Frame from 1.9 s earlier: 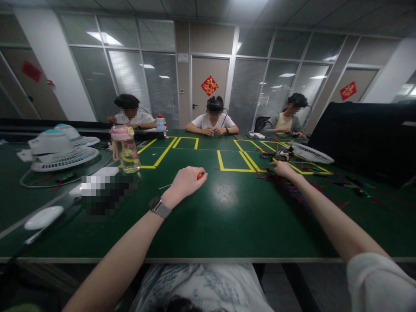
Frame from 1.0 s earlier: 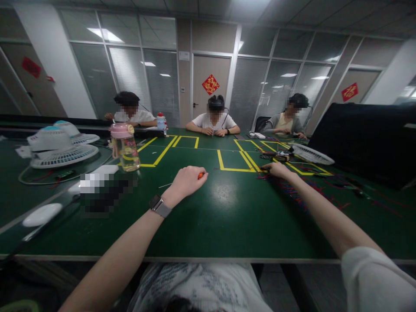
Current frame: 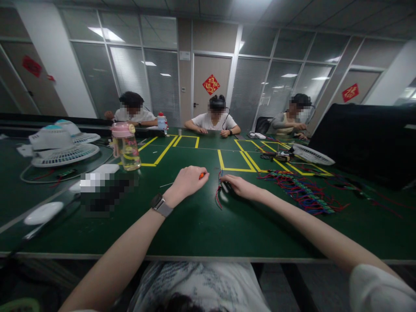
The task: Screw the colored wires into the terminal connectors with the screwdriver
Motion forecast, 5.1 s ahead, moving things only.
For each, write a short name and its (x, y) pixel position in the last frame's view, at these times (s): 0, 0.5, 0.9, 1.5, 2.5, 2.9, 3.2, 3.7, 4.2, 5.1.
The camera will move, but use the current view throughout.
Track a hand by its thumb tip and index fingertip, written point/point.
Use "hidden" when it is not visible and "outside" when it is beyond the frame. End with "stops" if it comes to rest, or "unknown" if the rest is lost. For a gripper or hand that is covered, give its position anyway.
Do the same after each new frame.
orange and black screwdriver: (198, 177) (197, 176) (196, 173) (200, 171) (205, 176) (206, 177) stops
terminal connector with colored wires: (222, 185) (219, 187) (216, 184) (206, 207) stops
left hand: (208, 174)/(207, 178) (207, 174)/(205, 177) (204, 168)/(207, 162) (203, 154)/(203, 149) (209, 162)/(208, 157) (210, 162)/(209, 157) (212, 163)/(210, 158) (212, 164)/(211, 158) stops
right hand: (232, 186)/(219, 184) (213, 182)/(223, 183) (219, 186)/(220, 186) (211, 210)/(209, 207) (210, 211)/(204, 204) stops

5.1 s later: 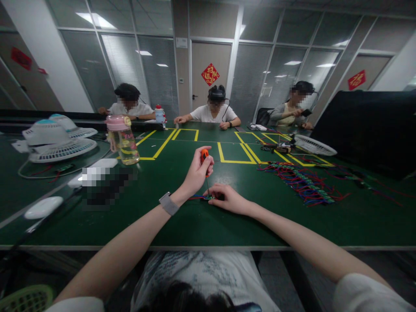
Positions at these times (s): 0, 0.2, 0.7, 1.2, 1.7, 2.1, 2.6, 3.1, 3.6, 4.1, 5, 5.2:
orange and black screwdriver: (207, 170) (213, 173) stops
left hand: (213, 157)/(211, 149) (219, 163)/(221, 156) (217, 161)/(223, 162) (219, 161)/(219, 161) (215, 159)/(221, 157) (211, 156)/(219, 153) (219, 159)/(229, 158) (224, 166)/(224, 162) (220, 162)/(226, 156) (216, 159)/(225, 151) (221, 163)/(224, 160) (216, 158)/(225, 158)

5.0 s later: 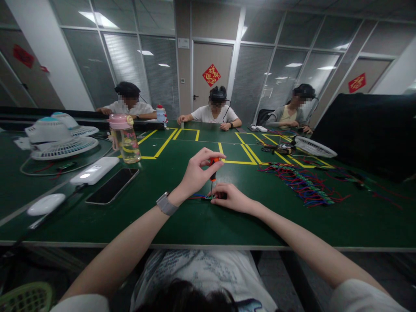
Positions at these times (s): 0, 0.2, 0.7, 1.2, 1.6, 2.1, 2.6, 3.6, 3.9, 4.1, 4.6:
left hand: (223, 163)/(226, 160) (218, 157)/(226, 157) (220, 160)/(223, 161) (221, 162)/(224, 161) (218, 159)/(224, 154) (215, 157)/(223, 152) (213, 158)/(223, 155) (220, 161)/(222, 156) (213, 158)/(223, 155) stops
right hand: (211, 202)/(209, 199) (211, 202)/(208, 198) (211, 202)/(209, 198) (211, 202)/(208, 198) (211, 202)/(208, 198) (211, 202)/(208, 198) (211, 202)/(208, 198) (214, 202)/(208, 199) (221, 204)/(208, 199) stops

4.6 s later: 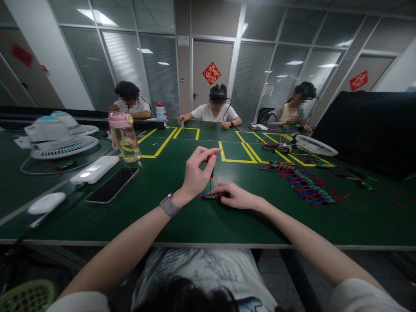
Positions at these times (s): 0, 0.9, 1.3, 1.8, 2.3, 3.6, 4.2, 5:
left hand: (215, 157)/(222, 152) (213, 156)/(221, 150) (212, 156)/(220, 151) (223, 164)/(228, 158) (217, 159)/(224, 151) (223, 163)/(226, 152) (224, 163)/(225, 157) (219, 160)/(223, 148)
right hand: (222, 200)/(208, 197) (221, 198)/(208, 197) (223, 196)/(209, 200) (216, 202)/(213, 201) (215, 202)/(215, 201) stops

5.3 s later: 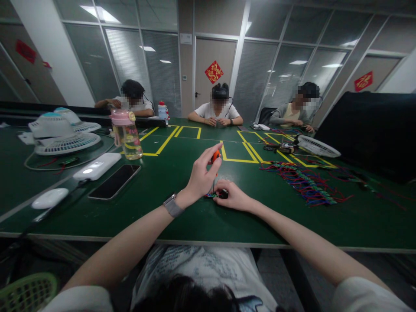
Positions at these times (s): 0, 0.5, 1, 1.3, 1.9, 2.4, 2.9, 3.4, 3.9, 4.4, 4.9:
left hand: (219, 159)/(224, 145) (227, 163)/(226, 156) (224, 162)/(226, 158) (219, 158)/(226, 150) (221, 159)/(225, 152) (222, 159)/(227, 150) (221, 158)/(228, 149) (218, 157)/(227, 149) (219, 158)/(228, 152) (218, 158)/(226, 155) (221, 159)/(223, 155)

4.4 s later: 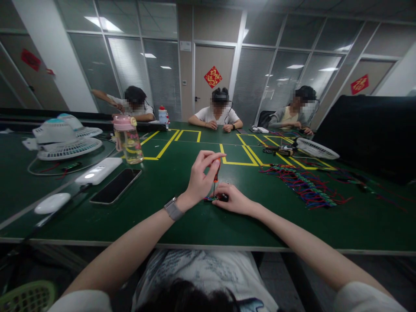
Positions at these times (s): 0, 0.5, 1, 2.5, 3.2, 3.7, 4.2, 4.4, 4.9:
left hand: (218, 161)/(226, 158) (221, 162)/(222, 159) (219, 160)/(223, 153) (219, 162)/(223, 160) (220, 163)/(223, 157) (215, 159)/(220, 151) (213, 160)/(222, 151) (214, 160)/(220, 150) (217, 161)/(224, 156)

